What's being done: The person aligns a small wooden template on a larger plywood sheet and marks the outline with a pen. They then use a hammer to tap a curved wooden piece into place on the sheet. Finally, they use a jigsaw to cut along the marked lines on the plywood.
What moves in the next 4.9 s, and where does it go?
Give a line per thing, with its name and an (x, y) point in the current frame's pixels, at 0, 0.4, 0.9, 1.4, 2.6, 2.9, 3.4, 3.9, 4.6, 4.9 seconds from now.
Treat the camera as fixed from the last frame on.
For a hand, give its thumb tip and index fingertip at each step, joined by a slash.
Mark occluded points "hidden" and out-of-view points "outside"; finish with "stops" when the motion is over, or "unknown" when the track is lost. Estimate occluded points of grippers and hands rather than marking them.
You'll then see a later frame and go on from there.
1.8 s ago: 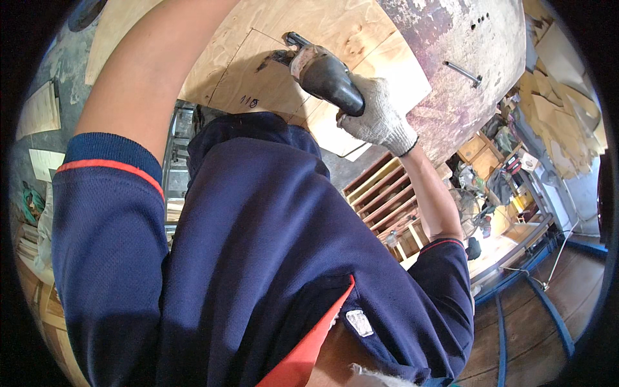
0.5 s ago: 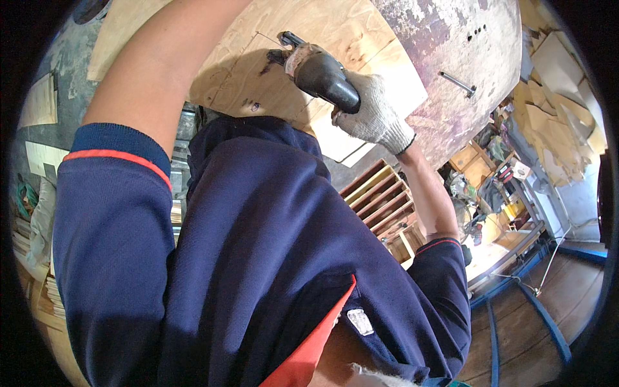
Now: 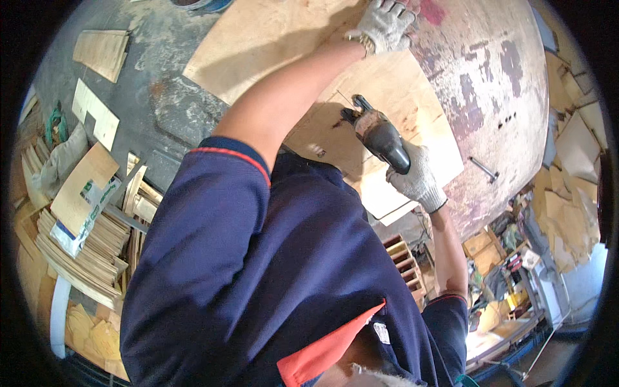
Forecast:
black and blue electric jigsaw: (379, 135) (378, 136) (380, 134) (377, 132) (371, 127) (370, 126) (366, 122) (364, 119) (360, 113) (363, 111)
left hand: (414, 37)/(410, 9) (264, 113)/(230, 114) (289, 139)/(291, 131) (295, 137)/(293, 131) (293, 144)/(291, 141) (287, 143)/(292, 142) (287, 145)/(287, 142) (290, 143)/(289, 143) (287, 139)/(290, 140) (292, 146)/(291, 143)
right hand: (389, 169)/(394, 154) (390, 168)/(396, 154) (392, 167)/(397, 153) (390, 165)/(393, 152) (389, 161)/(386, 143) (387, 160)/(383, 143) (382, 154)/(382, 139) (377, 154)/(380, 134) (374, 144)/(377, 129) (374, 142)/(379, 126)

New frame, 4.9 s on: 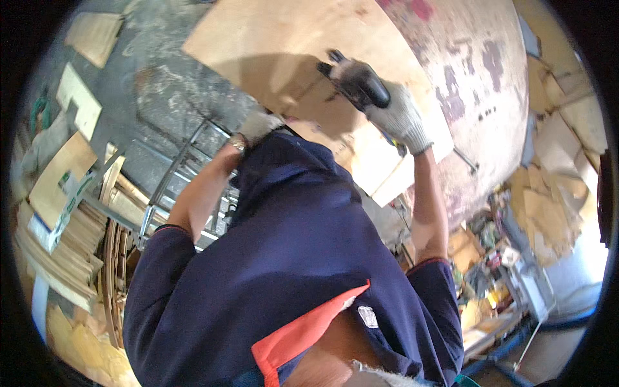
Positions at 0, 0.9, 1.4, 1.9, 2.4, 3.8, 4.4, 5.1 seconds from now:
black and blue electric jigsaw: (358, 83) (365, 87) (365, 85) (362, 82) (391, 144) (433, 178) hidden hidden
large plywood sheet: (343, 44) (343, 44) (343, 44) (343, 44) (343, 44) (361, 57) outside (79, 106)
small rectangular plywood piece: (321, 118) (219, 73) outside stops
left hand: (281, 125)/(279, 123) (198, 86)/(196, 92) (159, 25)/(169, 25) (236, 155)/(232, 159) (231, 112)/(224, 109) (366, 119)/(342, 109) (259, 90)/(231, 86) (167, 145)/(161, 137)
right hand: (369, 111)/(372, 99) (375, 104)/(373, 95) (374, 107)/(366, 94) (368, 96)/(367, 84) (409, 168)/(407, 163) (428, 174)/(423, 166) (360, 88)/(360, 76) (205, 138)/(199, 119)

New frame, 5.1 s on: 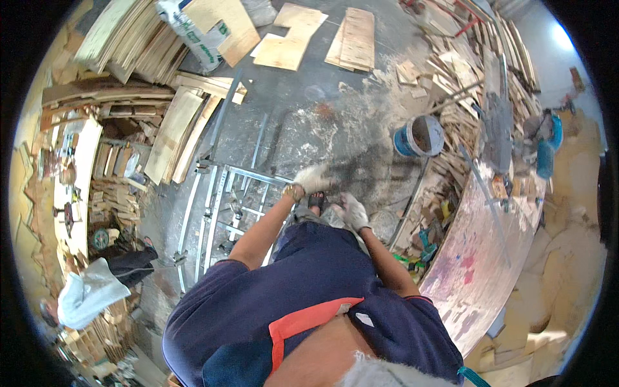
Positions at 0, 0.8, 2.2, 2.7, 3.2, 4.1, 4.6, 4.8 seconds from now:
black and blue electric jigsaw: hidden (352, 366) (359, 370) (369, 377) (370, 383) stops
left hand: (334, 182)/(328, 169) (395, 261)/(401, 250) (354, 358)/(353, 362) (355, 356)/(356, 368) outside outside (274, 358)/(270, 359) (247, 333)/(243, 338)
right hand: (334, 208)/(342, 195) (317, 296)/(312, 296) (309, 263)/(306, 257) unknown

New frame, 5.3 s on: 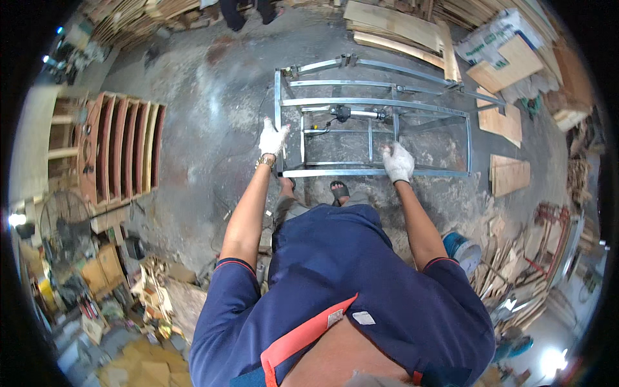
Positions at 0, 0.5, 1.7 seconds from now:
left hand: (289, 127)/(269, 121) (294, 136)/(294, 132) (316, 134)/(318, 139)
right hand: (385, 147)/(391, 148) (358, 152)/(367, 155) (302, 141)/(304, 153)

